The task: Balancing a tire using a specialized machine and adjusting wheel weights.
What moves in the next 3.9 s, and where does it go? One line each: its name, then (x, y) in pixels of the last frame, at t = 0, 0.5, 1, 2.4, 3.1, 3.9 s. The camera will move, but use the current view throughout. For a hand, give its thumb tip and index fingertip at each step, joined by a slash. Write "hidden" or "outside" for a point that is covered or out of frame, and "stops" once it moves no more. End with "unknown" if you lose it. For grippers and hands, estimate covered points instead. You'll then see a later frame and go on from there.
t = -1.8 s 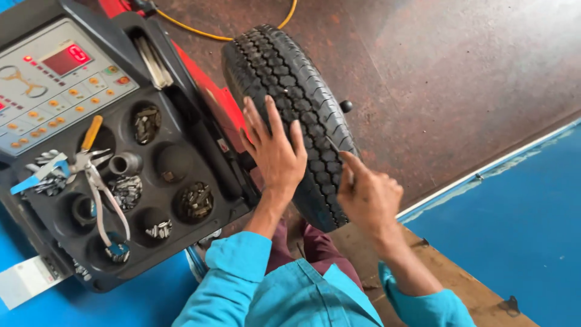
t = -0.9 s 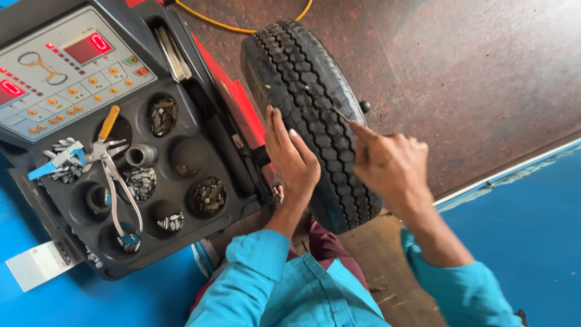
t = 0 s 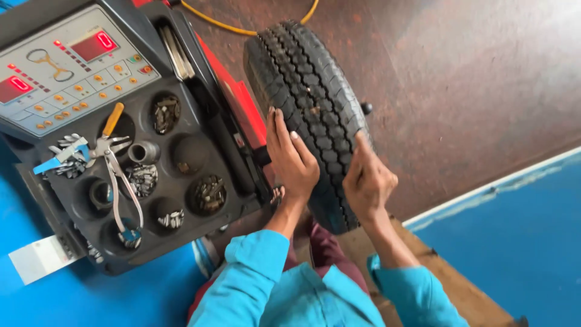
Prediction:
black tire on wheel: (310, 123) (312, 125) (313, 141) (307, 130) (307, 127) (314, 141)
thin screwdriver-like pick: (358, 133) (329, 138) (325, 135) (323, 157) (324, 164) (322, 152)
left hand: (296, 139)/(280, 117) (293, 138)/(278, 115) (290, 138)/(277, 117) (294, 162)/(275, 142) (299, 163)/(282, 141) (298, 158)/(281, 137)
right hand: (358, 158)/(356, 139) (330, 168)/(332, 143) (328, 156)/(329, 133) (328, 186)/(328, 162) (324, 189)/(329, 166) (322, 175)/(327, 154)

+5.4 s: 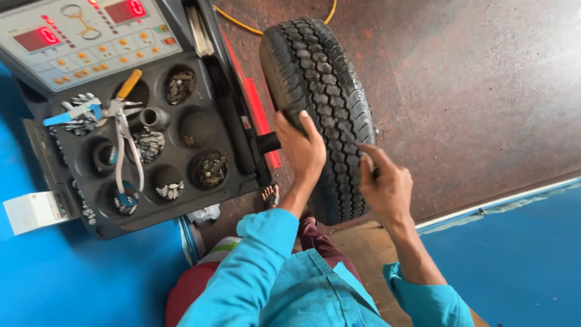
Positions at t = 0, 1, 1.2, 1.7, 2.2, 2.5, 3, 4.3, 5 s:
black tire on wheel: (318, 120) (326, 123) (327, 112) (320, 97) (325, 105) (327, 107) (327, 106) (297, 95) (296, 97)
thin screwdriver-like pick: (360, 148) (381, 160) (380, 158) (345, 137) (341, 130) (342, 131) (362, 155) hidden (315, 82)
left hand: (306, 115)/(280, 110) (309, 129)/(289, 118) (309, 130)/(289, 118) (314, 141)/(291, 126) (316, 143)/(291, 128) (314, 144)/(292, 128) (317, 149)/(293, 133) (294, 126)/(273, 117) (291, 122)/(274, 112)
right hand: (365, 156)/(364, 145) (372, 162)/(378, 150) (367, 173)/(371, 163) (346, 147)/(348, 135) (332, 146)/(344, 136) (344, 149)/(345, 136) (359, 165)/(368, 152) (308, 120)/(318, 107) (324, 96)/(320, 84)

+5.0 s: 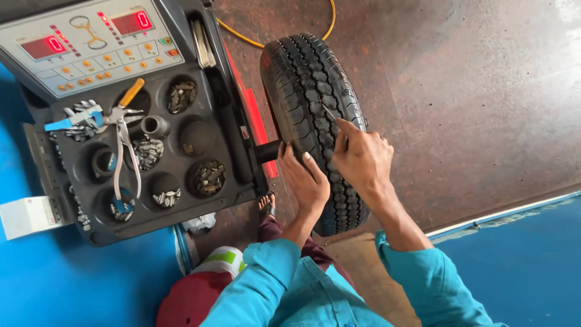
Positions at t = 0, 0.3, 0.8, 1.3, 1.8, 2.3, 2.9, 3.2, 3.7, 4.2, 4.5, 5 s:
black tire on wheel: (315, 132) (318, 127) (316, 131) (326, 154) (290, 148) (310, 126) (309, 131) (300, 125) (298, 128) (303, 138) (311, 124) (318, 114)
thin screwdriver-like pick: (333, 117) (330, 120) (364, 139) (258, 149) (323, 117) (334, 111) (319, 111) (326, 106) (303, 121) (349, 131) (331, 151) (328, 155)
left hand: (306, 153)/(290, 142) (307, 153)/(289, 140) (310, 160)/(292, 146) (233, 185)/(236, 179) (306, 139)/(278, 118) (307, 147)/(287, 125) (323, 159)/(286, 130) (302, 156)/(287, 131) (302, 158)/(288, 136) (313, 190)/(292, 169) (303, 139)/(284, 126) (305, 149)/(289, 133)
right hand: (341, 131)/(337, 118) (332, 134)/(333, 121) (354, 141)/(362, 124) (267, 163)/(268, 145) (329, 130)/(327, 118) (340, 126)/(336, 118) (319, 129)/(323, 117) (335, 121)/(331, 111) (326, 134)/(321, 120) (348, 136)/(347, 123) (340, 170)/(337, 156) (334, 172)/(332, 155)

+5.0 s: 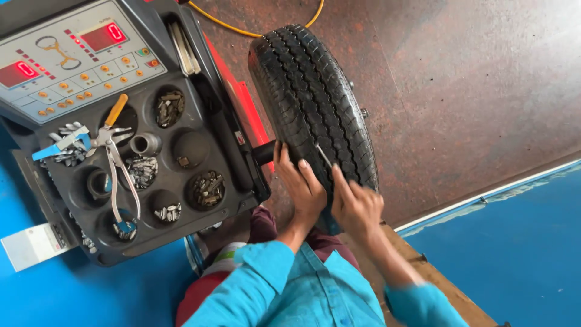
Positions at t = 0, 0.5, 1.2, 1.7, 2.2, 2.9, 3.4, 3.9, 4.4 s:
black tire on wheel: (314, 125) (313, 142) (300, 125) (307, 141) (304, 135) (298, 131) (297, 135) (289, 121) (287, 132)
thin screwdriver-like pick: (330, 163) (373, 130) (322, 155) (328, 141) (311, 149) (327, 142) (300, 126) (289, 122) (290, 98)
left hand: (303, 161)/(285, 143) (301, 165)/(284, 147) (302, 168)/(283, 161) (301, 172)/(281, 160) (304, 180)/(283, 168) (300, 178)/(276, 163) (299, 174)/(277, 161) (302, 179)/(277, 164) (307, 190)/(278, 172)
right hand: (338, 181)/(334, 163) (356, 154)/(354, 146) (337, 175)/(328, 156) (332, 166)/(329, 148) (331, 161)/(330, 144) (337, 161)/(334, 147) (311, 142)/(309, 125) (284, 163)/(296, 125) (293, 135)/(296, 104)

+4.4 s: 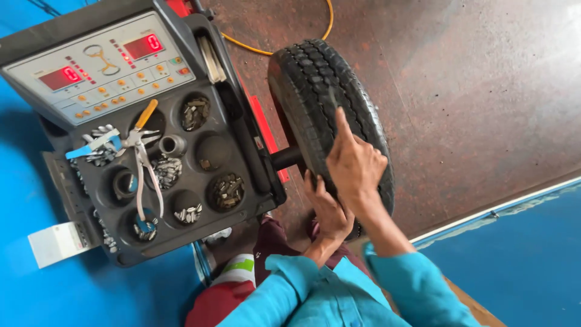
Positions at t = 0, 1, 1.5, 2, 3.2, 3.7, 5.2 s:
black tire on wheel: (331, 136) (321, 143) (317, 139) (323, 145) (315, 140) (319, 141) (326, 140)
thin screwdriver-like pick: (336, 105) (356, 144) (366, 162) (369, 149) (357, 120) (360, 96) hidden
left hand: (347, 190)/(319, 175) (336, 175)/(314, 159) (330, 171)/(310, 162) (330, 164)/(311, 158) (332, 170)/(311, 161) (330, 169)/(309, 160) (328, 145)/(304, 134)
right hand: (339, 138)/(341, 110) (377, 178)/(376, 159) (377, 179)/(374, 159) (369, 168)/(375, 149) (365, 145)/(361, 123) (363, 119)/(365, 97) (326, 145)/(332, 124)

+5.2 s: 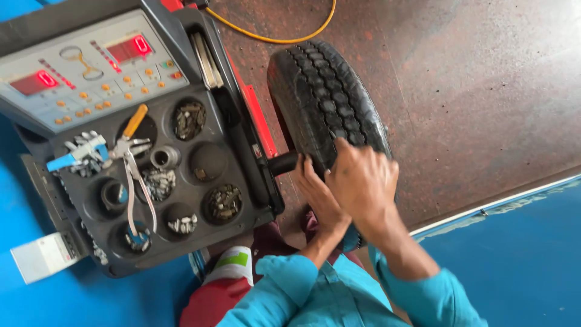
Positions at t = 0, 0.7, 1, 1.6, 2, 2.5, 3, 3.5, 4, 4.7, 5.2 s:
thin screwdriver-like pick: hidden (316, 129) (308, 143) (347, 160) (352, 150) (376, 144) (407, 151) (267, 176) (172, 197) (192, 160) hidden
metal wheel-weight pliers: (131, 167) (131, 167) (131, 167) (131, 167) (131, 167) (131, 167) (131, 167) (131, 167) (103, 168) (164, 200) (205, 229)
left hand: (334, 170)/(307, 155) (319, 184)/(299, 166) (332, 200)/(302, 179) (340, 206)/(311, 186) (339, 208)/(317, 190) (327, 174)/(304, 162) (328, 171)/(301, 158) (218, 198)/(217, 192) (117, 179)/(84, 177) (164, 213)/(160, 206) (205, 231)/(206, 228)
right hand: (332, 170)/(340, 146) (326, 155)/(323, 133) (298, 175)/(312, 148) (353, 183)/(350, 161) (366, 167)/(357, 152) (383, 159)/(379, 142) (394, 156)/(401, 141) (266, 189)/(270, 170) (177, 207)/(176, 185) outside/(103, 314) (285, 146)/(301, 120)

